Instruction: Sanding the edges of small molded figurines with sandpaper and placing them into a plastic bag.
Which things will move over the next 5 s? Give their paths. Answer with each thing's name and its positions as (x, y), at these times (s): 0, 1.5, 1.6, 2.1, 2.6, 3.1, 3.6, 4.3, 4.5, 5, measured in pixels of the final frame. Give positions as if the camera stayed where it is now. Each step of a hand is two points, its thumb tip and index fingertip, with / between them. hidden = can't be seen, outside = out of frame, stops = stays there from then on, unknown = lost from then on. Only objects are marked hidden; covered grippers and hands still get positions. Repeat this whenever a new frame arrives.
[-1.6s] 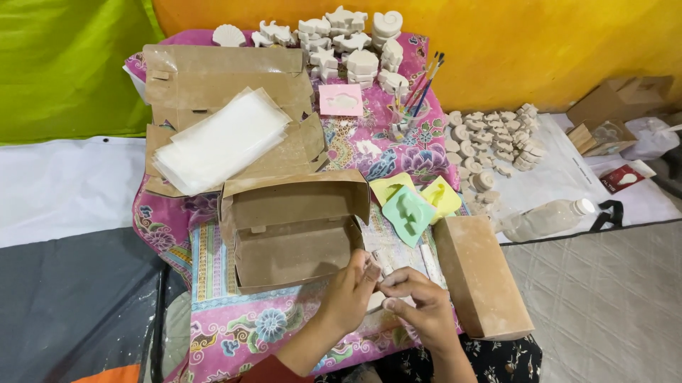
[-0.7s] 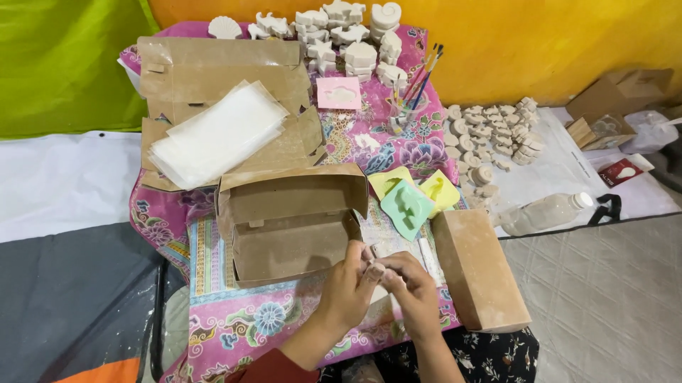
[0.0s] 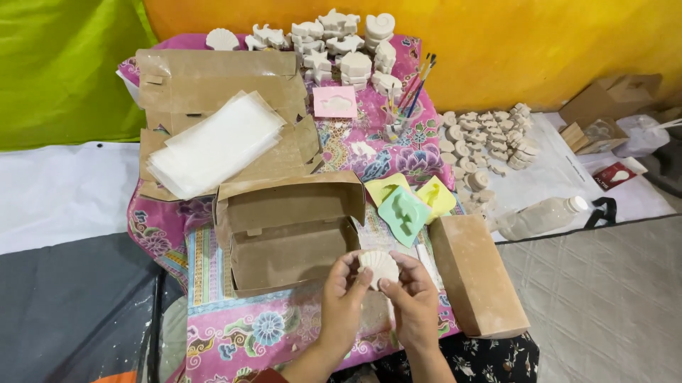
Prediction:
left hand: (373, 271)/(370, 255) (382, 276)/(382, 250) (388, 285)/(389, 256) (386, 285)/(390, 264) (355, 255)/(365, 239) (372, 269)/(386, 256) (363, 261)/(394, 260) (383, 280)/(360, 244) (380, 284)/(350, 240) (380, 282)/(364, 245)
right hand: (382, 282)/(392, 254) (394, 273)/(390, 258) (398, 269)/(384, 272) (394, 269)/(371, 256) (370, 288)/(384, 263) (380, 276)/(390, 226) (383, 280)/(391, 240) (385, 260)/(385, 256) (390, 256)/(385, 256) (404, 248)/(390, 255)

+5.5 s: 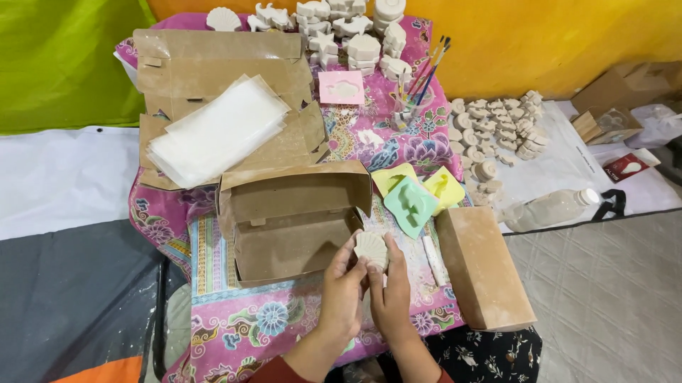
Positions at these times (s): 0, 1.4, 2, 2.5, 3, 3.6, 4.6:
white scallop shell figurine: (371, 251) (334, 272) (323, 272) (303, 266) (343, 298) (386, 285) (355, 302)
clear plastic bag: hidden (225, 128) (245, 118) (351, 222) (365, 286) (343, 297) (335, 299)
left hand: (366, 259)/(359, 232) (336, 272)/(327, 261) (322, 273)/(316, 251) (297, 274)/(295, 241) (347, 305)/(342, 264) (324, 280)/(338, 259) (334, 273)/(337, 260)
right hand: (375, 266)/(387, 237) (254, 101)/(270, 87) (290, 77)/(287, 75) (407, 253)/(408, 235) (388, 300)/(385, 275) (396, 289)/(393, 276) (360, 309)/(351, 295)

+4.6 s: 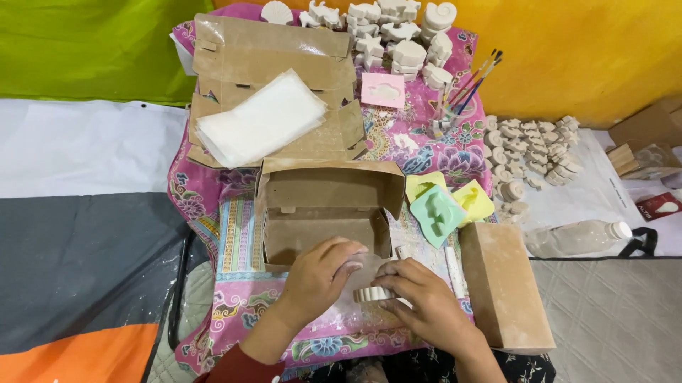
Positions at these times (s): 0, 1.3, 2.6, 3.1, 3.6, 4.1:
white scallop shell figurine: (375, 294) (408, 273) (398, 270) (403, 262) (387, 251) (392, 283)
clear plastic bag: (357, 287) (370, 294) (374, 292) (381, 289) (374, 296) (382, 313)
left hand: (359, 262)/(363, 250) (356, 271)/(361, 271) (374, 270)/(380, 268) (398, 272)/(397, 207) (377, 246)/(376, 221) (389, 261)/(384, 258)
right hand: (380, 301)/(373, 286) (418, 289)/(419, 265) (396, 271)/(396, 268) (420, 276)/(422, 254) (403, 272)/(402, 236) (408, 291)/(401, 261)

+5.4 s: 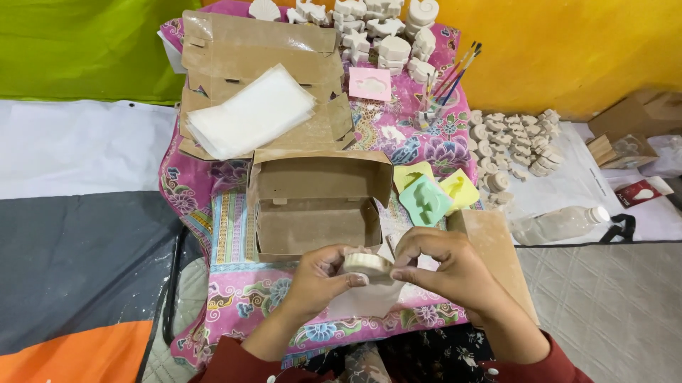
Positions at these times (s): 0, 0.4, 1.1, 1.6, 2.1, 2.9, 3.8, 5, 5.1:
white scallop shell figurine: (368, 265) (367, 263) (371, 266) (367, 249) (365, 240) (371, 243) (366, 245) (365, 267) (363, 262)
clear plastic bag: (364, 287) (369, 286) (370, 281) (370, 271) (367, 268) (367, 271) (363, 247) (389, 265) (388, 261)
left hand: (365, 278)/(365, 259) (370, 281)/(367, 256) (374, 278)/(366, 248) (368, 260)/(365, 247) (375, 252)/(373, 235) (357, 223)/(367, 227) (360, 221)/(373, 221) (362, 282)/(362, 259) (361, 274)/(358, 245)
right hand: (389, 275)/(396, 274) (379, 275)/(379, 262) (373, 246)/(387, 261) (376, 273)/(378, 244) (377, 241)/(380, 243) (376, 248)/(376, 233) (382, 239)/(380, 242) (400, 265)/(387, 264) (408, 255)/(379, 254)

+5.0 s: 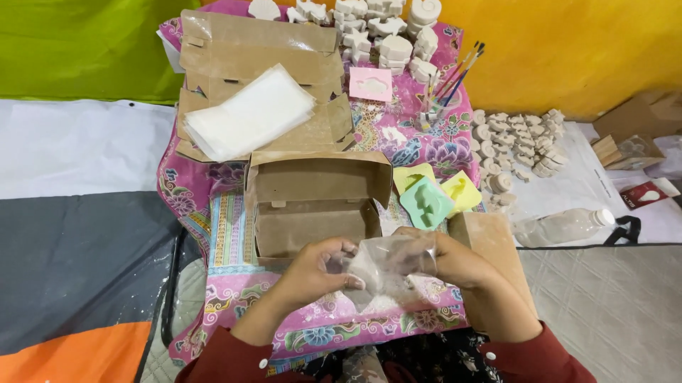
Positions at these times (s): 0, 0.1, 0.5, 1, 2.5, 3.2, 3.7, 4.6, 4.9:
white scallop shell figurine: (364, 270) (362, 265) (349, 258) (358, 258) (368, 257) (362, 256) (358, 255) (341, 264) (344, 266)
clear plastic bag: (389, 268) (388, 264) (373, 260) (374, 261) (382, 257) (375, 253) (382, 254) (378, 243) (384, 241)
left hand: (362, 286)/(362, 262) (360, 277)/(358, 248) (346, 242)/(337, 228) (355, 244)/(343, 229) (329, 244)/(334, 256) (341, 258)/(346, 250) (349, 260)/(346, 249) (342, 270)/(333, 253) (344, 273)/(331, 251)
right hand: (400, 268)/(388, 267) (408, 259)/(379, 257) (380, 263)/(371, 268) (368, 268)/(369, 268) (384, 265)/(389, 265) (394, 254)/(382, 257) (403, 260)/(386, 257) (431, 232)/(425, 221) (431, 190)/(431, 198)

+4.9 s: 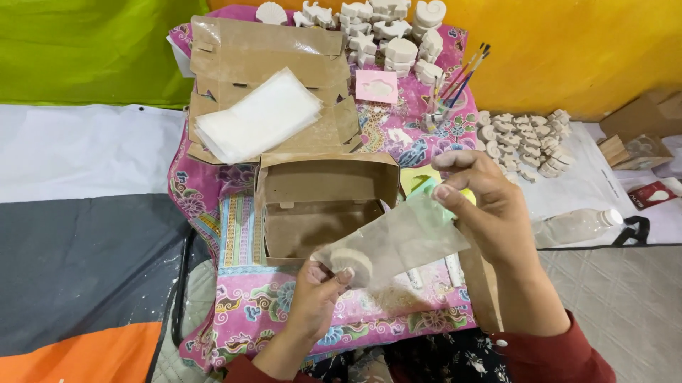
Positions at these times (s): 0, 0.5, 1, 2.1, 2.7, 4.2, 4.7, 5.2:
white scallop shell figurine: (351, 267) (360, 263) (364, 289) (355, 274) (355, 274) (351, 277) (364, 275) (362, 268)
clear plastic bag: (391, 242) (393, 224) (380, 274) (361, 312) (356, 295) (353, 278) (368, 276) (364, 273)
left hand: (351, 273)/(338, 252) (362, 269)/(349, 248) (355, 279)/(352, 288) (346, 342)/(351, 333) (336, 317)/(332, 307) (352, 292)/(348, 272) (356, 283)/(367, 270) (362, 280)/(363, 270)
right hand: (439, 191)/(439, 199) (381, 241)/(377, 247) (375, 283)/(379, 284) (386, 334)/(375, 328) (385, 314)/(384, 303) (373, 267)/(374, 274) (377, 266)/(377, 256) (365, 279)/(366, 267)

